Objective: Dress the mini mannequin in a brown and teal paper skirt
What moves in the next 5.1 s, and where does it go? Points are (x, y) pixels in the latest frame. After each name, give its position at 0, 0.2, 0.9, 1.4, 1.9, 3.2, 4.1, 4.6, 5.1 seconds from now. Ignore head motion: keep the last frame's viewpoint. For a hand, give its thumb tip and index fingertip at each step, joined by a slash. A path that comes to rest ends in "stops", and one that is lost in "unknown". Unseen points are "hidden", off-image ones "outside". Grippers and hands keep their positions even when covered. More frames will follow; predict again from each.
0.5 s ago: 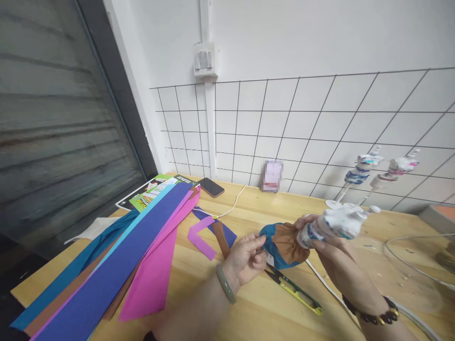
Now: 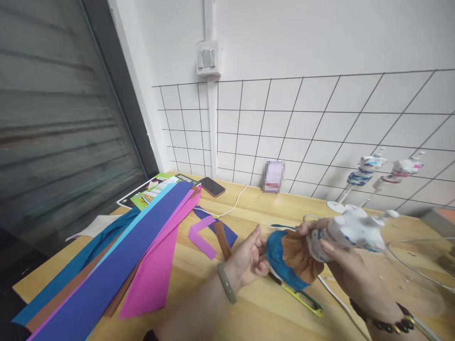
mini mannequin with brown and teal paper skirt: (311, 246) (309, 246) (307, 239) (310, 239) (307, 240) (304, 237) (301, 238) (297, 239) (307, 243)
left hand: (260, 227)/(268, 245) (270, 241)/(269, 248) (270, 241)/(269, 243) (273, 243)/(272, 243) (269, 237)/(271, 243) (286, 258)/(280, 257) (266, 234)/(272, 243) (268, 236)/(267, 243) (269, 230)/(283, 233)
right hand: (322, 240)/(313, 229) (318, 239)/(309, 228) (322, 226)/(311, 217) (320, 221)/(310, 221) (320, 225)/(310, 218) (321, 224)/(314, 214) (309, 219)/(310, 230) (306, 226)/(306, 230) (319, 219)/(318, 231)

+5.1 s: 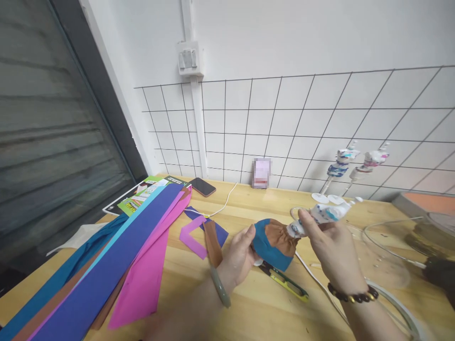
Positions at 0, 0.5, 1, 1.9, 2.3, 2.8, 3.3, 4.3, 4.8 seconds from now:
mini mannequin with brown and teal paper skirt: (289, 234) (297, 233) (255, 207) (259, 217) (263, 219) (257, 211) (249, 209) (255, 211) (258, 212)
yellow and black thread snips: (284, 280) (284, 280) (284, 280) (284, 280) (284, 280) (284, 280) (268, 268) (266, 276) (273, 276)
left hand: (255, 225)/(268, 227) (283, 274)/(281, 258) (261, 237)/(262, 240) (254, 239)/(255, 248) (258, 237)/(258, 235) (254, 237)/(252, 238) (245, 239)/(243, 239) unknown
right hand: (299, 211)/(299, 222) (315, 206)/(317, 210) (286, 219)/(275, 211) (300, 218)/(294, 209) (300, 222)/(290, 216) (302, 242)/(295, 232) (283, 288)/(269, 279) (271, 262)/(253, 271) (277, 260)/(259, 269)

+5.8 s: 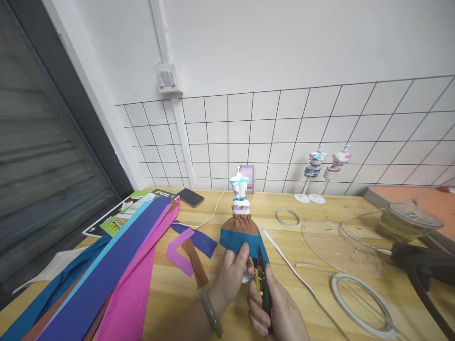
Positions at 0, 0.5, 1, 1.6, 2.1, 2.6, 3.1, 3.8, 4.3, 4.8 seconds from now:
left hand: (248, 243)/(251, 254) (251, 247)/(254, 253) (250, 246)/(254, 254) (249, 247)/(253, 252) (249, 247)/(253, 255) (251, 250)/(257, 253) (249, 250)/(254, 255) (243, 244)/(257, 262) (241, 244)/(254, 262) (239, 244)/(248, 262)

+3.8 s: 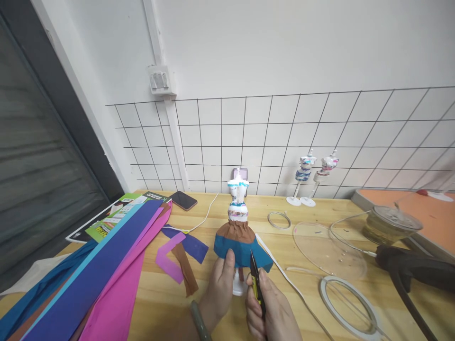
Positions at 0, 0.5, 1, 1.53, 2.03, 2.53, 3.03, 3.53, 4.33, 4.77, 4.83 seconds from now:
mini mannequin with brown and teal paper skirt: (238, 228) (236, 227) (234, 226) (234, 225) (239, 227) (238, 228) (239, 228) (239, 228) (240, 230) (224, 220) (223, 219)
yellow and black thread snips: (256, 281) (255, 281) (258, 283) (258, 283) (265, 282) (267, 281) (269, 280) (270, 277) (267, 277) (266, 286) (270, 285)
teal paper offcut: hidden hidden hidden hidden hidden hidden hidden hidden hidden (251, 300) (270, 228)
left hand: (232, 249)/(247, 267) (231, 249)/(244, 267) (229, 249)/(238, 268) (227, 251)/(236, 265) (233, 253)/(242, 273) (232, 254)/(240, 271) (236, 256)/(246, 267) (236, 257)/(242, 267) (235, 257)/(246, 269) (210, 236)/(229, 249) (204, 235)/(227, 243)
right hand: (261, 268)/(247, 285) (259, 267)/(246, 284) (263, 268)/(247, 287) (266, 268)/(247, 289) (266, 266)/(248, 283) (267, 265)/(250, 284) (268, 265)/(249, 283) (273, 266)/(250, 282) (265, 264)/(249, 277) (256, 274)/(252, 277) (259, 273)/(259, 274)

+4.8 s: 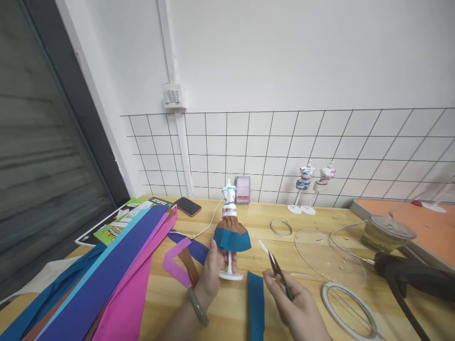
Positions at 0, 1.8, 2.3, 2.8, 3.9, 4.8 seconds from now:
mini mannequin with brown and teal paper skirt: (230, 224) (246, 234) (258, 236) (257, 247) (258, 249) (263, 238)
yellow and black thread snips: (279, 275) (295, 294) stops
right hand: (265, 274)/(265, 276) (250, 231)/(257, 215) (262, 229)/(258, 219) (261, 238)/(255, 239) (261, 240)/(258, 236) (260, 229)/(271, 219)

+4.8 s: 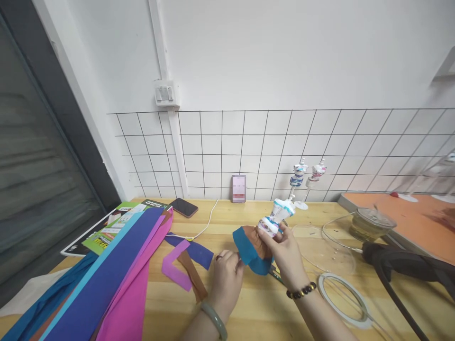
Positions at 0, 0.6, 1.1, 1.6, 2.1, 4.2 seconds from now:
mini mannequin with brown and teal paper skirt: (263, 237) (241, 227) (240, 228) (238, 229) (240, 231) (245, 234)
left hand: (240, 262)/(246, 267) (243, 259)/(247, 258) (245, 257)/(247, 255) (247, 260)/(250, 258) (250, 265)/(252, 249) unknown
right hand: (262, 228)/(270, 217) (258, 248)/(251, 243) (253, 245)/(248, 236) (266, 249)/(258, 240) (269, 250)/(259, 239) (258, 253)/(256, 240)

